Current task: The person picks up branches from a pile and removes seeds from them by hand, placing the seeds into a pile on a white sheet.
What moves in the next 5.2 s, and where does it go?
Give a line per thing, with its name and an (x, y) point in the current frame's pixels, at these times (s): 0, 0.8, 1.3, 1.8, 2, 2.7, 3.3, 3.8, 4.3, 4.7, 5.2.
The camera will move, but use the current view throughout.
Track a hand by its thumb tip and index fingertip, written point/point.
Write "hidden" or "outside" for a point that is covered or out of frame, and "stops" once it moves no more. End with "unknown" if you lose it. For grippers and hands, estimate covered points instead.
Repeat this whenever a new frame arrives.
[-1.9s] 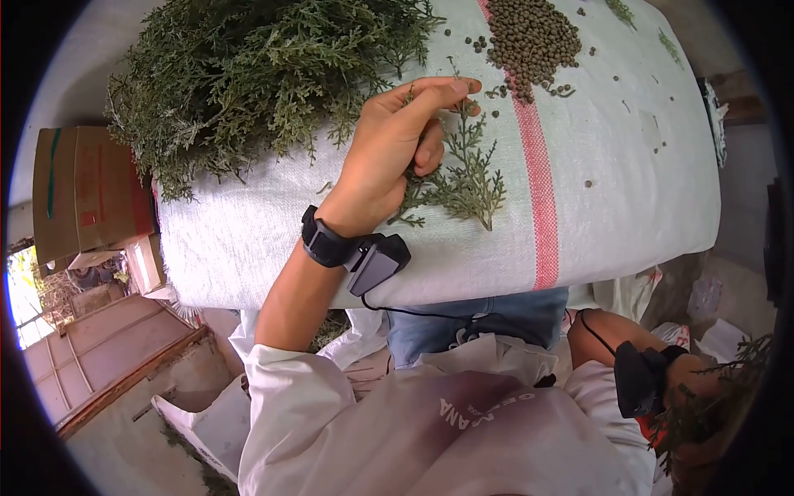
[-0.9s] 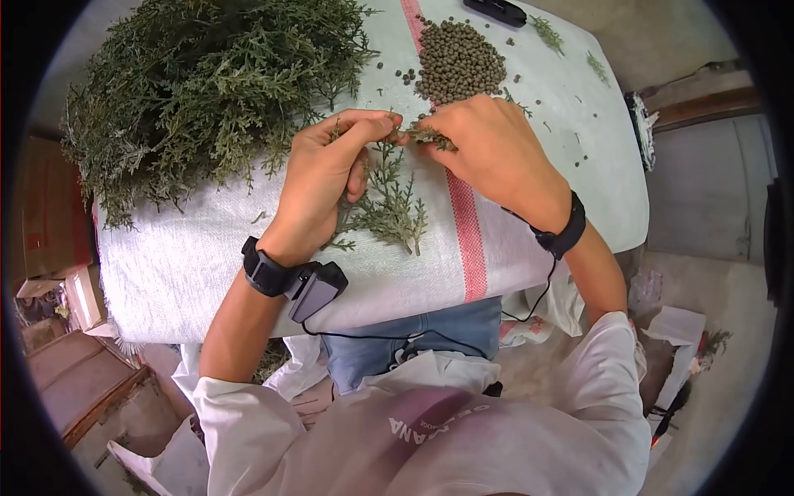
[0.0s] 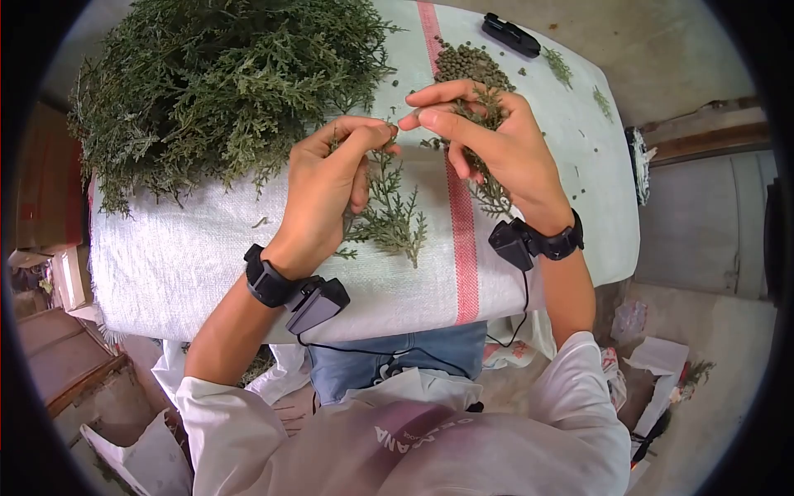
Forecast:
bunch of cypress sprigs with seeds: (486, 143) (469, 166) (473, 168) (475, 164) (477, 163) (482, 167) (477, 166) (480, 159) (512, 175) (464, 191) (488, 177)
small green cypress sprigs: (387, 213) (385, 215) (384, 217) (385, 219) (388, 219) (396, 218) (392, 215) (390, 223) (384, 213) (409, 215) (417, 198)
left hand: (383, 129)/(389, 134) (397, 147)/(399, 151) (394, 153)/(394, 157) (397, 158)/(396, 159) (401, 158)/(400, 159) (399, 148)/(398, 146) (405, 152)/(401, 145) (383, 112)/(407, 111) (351, 109)/(390, 135) (368, 136)/(407, 149) (424, 163)/(411, 145)
right hand: (438, 117)/(425, 112) (427, 138)/(419, 129) (425, 147)/(416, 136) (426, 152)/(417, 143) (428, 148)/(419, 140) (433, 150)/(421, 143) (431, 148)/(423, 143) (436, 166)/(431, 103) (467, 200)/(452, 146) (421, 216)/(431, 190) (441, 166)/(440, 151)

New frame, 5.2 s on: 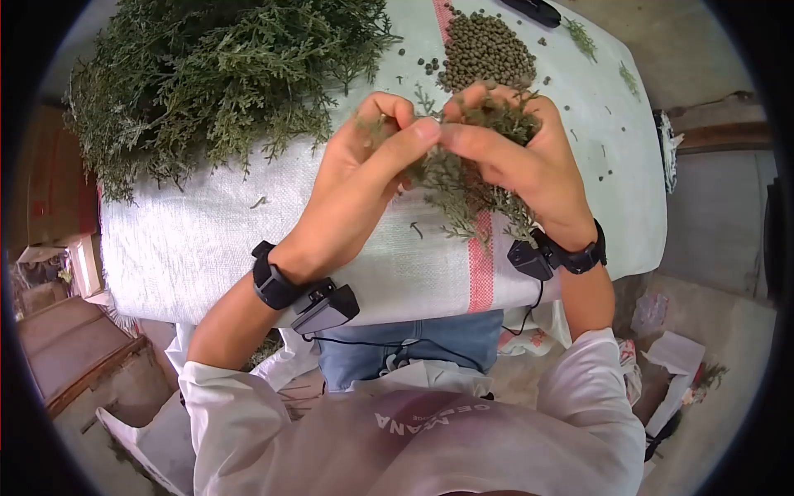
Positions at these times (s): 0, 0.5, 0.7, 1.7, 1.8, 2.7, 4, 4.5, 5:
bunch of cypress sprigs with seeds: (499, 149) (529, 139) (506, 145) (530, 108) (515, 106) (521, 112) (492, 145) stops
small green cypress sprigs: (416, 174) (385, 196) (376, 205) (400, 229) (396, 224) (415, 208) (402, 201) stops
left hand: (421, 133)/(410, 114) (396, 124)/(415, 119) (406, 120)/(431, 97) (438, 164)/(432, 171) (433, 151)/(433, 159) (422, 143)/(428, 144) (410, 124)/(414, 125) stops
right hand: (442, 137)/(443, 120) (505, 93)/(484, 98) (454, 133)/(442, 136) (500, 110)/(498, 92) (498, 112)/(503, 92) (503, 115)/(506, 104) (446, 122)/(437, 115) (444, 122)/(436, 115) (437, 126)/(432, 119)

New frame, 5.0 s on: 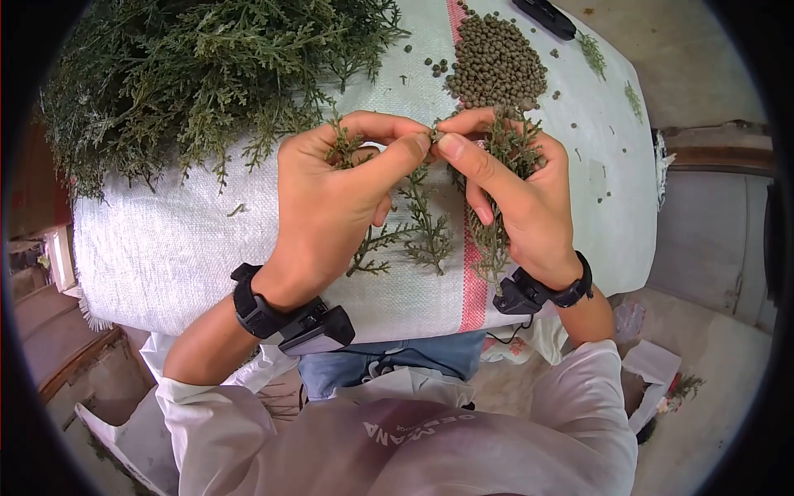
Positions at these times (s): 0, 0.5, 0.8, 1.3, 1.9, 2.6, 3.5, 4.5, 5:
bunch of cypress sprigs with seeds: (506, 171) (502, 168) (525, 167) (520, 171) (510, 172) (510, 168) (572, 167) (566, 130) (558, 129)
small green cypress sprigs: (399, 226) (396, 226) (410, 224) (407, 225) (402, 228) (400, 224) (369, 224) (432, 261) (405, 243)
left hand: (418, 138)/(421, 140) (419, 142)/(422, 139) (437, 141)/(438, 138) (424, 154)/(423, 147) (422, 149)/(422, 141) (418, 149)/(418, 147) (364, 111)/(397, 125) (456, 150)/(477, 178) (432, 144)/(469, 182)
right hand: (454, 143)/(446, 132) (451, 146)/(442, 136) (468, 137)/(460, 132) (463, 147)/(455, 138) (456, 147)/(448, 142) (453, 148)/(447, 140) (553, 107)/(526, 96) (549, 131)/(549, 115) (545, 135)/(545, 121)

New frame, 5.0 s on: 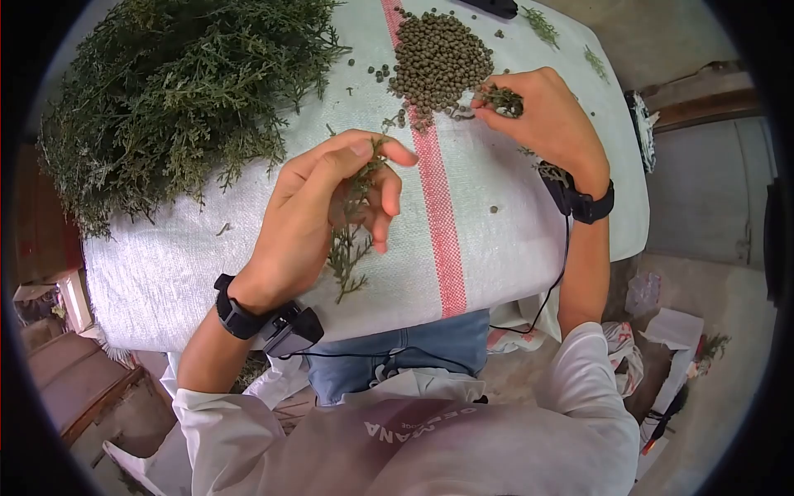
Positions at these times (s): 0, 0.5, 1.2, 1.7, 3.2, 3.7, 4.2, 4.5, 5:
bunch of cypress sprigs with seeds: (502, 103) (487, 106) (452, 149) (451, 153) (441, 161) (439, 161) (436, 162) (443, 159) (542, 86)
small green cypress sprigs: (350, 229) (337, 238) (324, 265) (322, 257) (329, 234) (330, 232) (328, 231) (329, 244) hidden
left hand: (356, 140)/(401, 167) (348, 134)/(363, 143) (339, 145)/(343, 147) (352, 153)/(350, 149) (364, 159)/(355, 150) (352, 147)/(356, 145) (361, 158)/(356, 150) (354, 153)/(364, 147) (360, 160)/(375, 142)
right hand: (490, 112)/(489, 99) (424, 104)/(414, 98) (396, 125)/(386, 111) (393, 143)/(385, 121) (380, 153)/(382, 141) (379, 157)/(380, 147) (377, 159)/(373, 152) (384, 153)/(384, 145) outside

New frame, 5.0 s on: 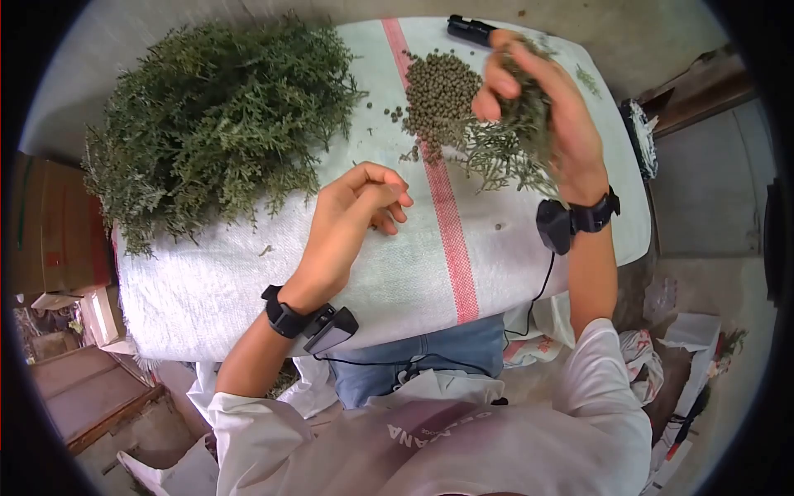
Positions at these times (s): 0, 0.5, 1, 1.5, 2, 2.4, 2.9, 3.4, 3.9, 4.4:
bunch of cypress sprigs with seeds: (521, 124) (393, 60) (519, 153) (370, 100) (420, 34) (352, 60) (385, 75) (543, 226) (556, 270) (480, 309)
handful of green cypress branches: hidden hidden (373, 195) (361, 222) (313, 185) (334, 195) (346, 221) (447, 254) (415, 287) (407, 304)
left hand: (385, 191)/(395, 176) (345, 169)/(323, 102) (338, 148)/(382, 130) (388, 178)/(400, 201) (328, 134)/(342, 158) (332, 132)/(350, 149) (396, 190)/(348, 211) (459, 191)/(451, 213) (424, 265)/(428, 234) (410, 246)/(406, 247)
right hand: (526, 43)/(491, 43) (358, 50)/(379, 36) (472, 191)/(461, 162) (354, 163)/(347, 143) (370, 16)/(385, 25) (288, 61)/(281, 36) (341, 88)/(339, 47) (504, 243)/(496, 224) (514, 282)/(506, 256) (443, 319)/(445, 292)

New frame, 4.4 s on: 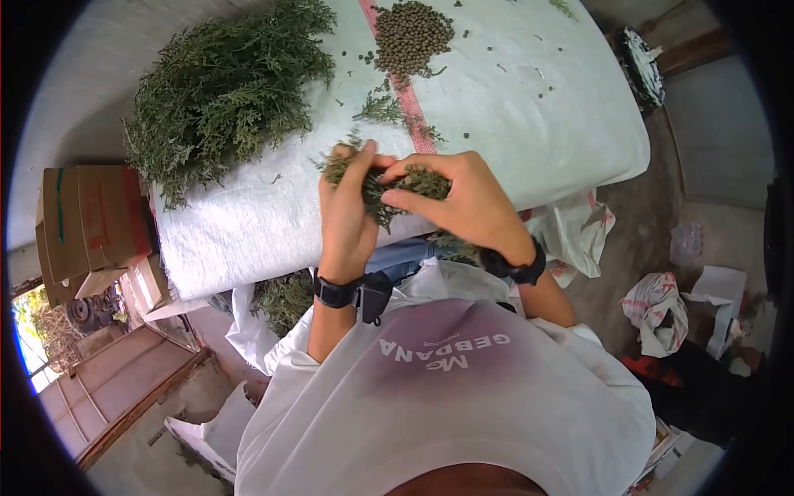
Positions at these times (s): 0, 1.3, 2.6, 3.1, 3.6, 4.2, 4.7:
bunch of cypress sprigs with seeds: (432, 192) (296, 203) hidden hidden hidden hidden hidden
handful of green cypress branches: (370, 192) (275, 306) (274, 363) (258, 271) (311, 186) (273, 233) (274, 245)
single cypress twig: hidden hidden hidden (189, 141) (276, 92) (258, 128) (389, 210)
left hand: (367, 147)/(368, 150) (264, 290)/(273, 293) (292, 352)/(294, 358) (223, 234)/(243, 251) (272, 141)/(278, 115) (245, 198)/(231, 174) (260, 219)/(249, 191)
right hand: (398, 200)/(400, 180) (271, 184)/(252, 140) (263, 351)/(244, 340) (215, 150)/(199, 142) (332, 135)/(323, 129) (300, 108)/(296, 92) (421, 194)/(419, 175)

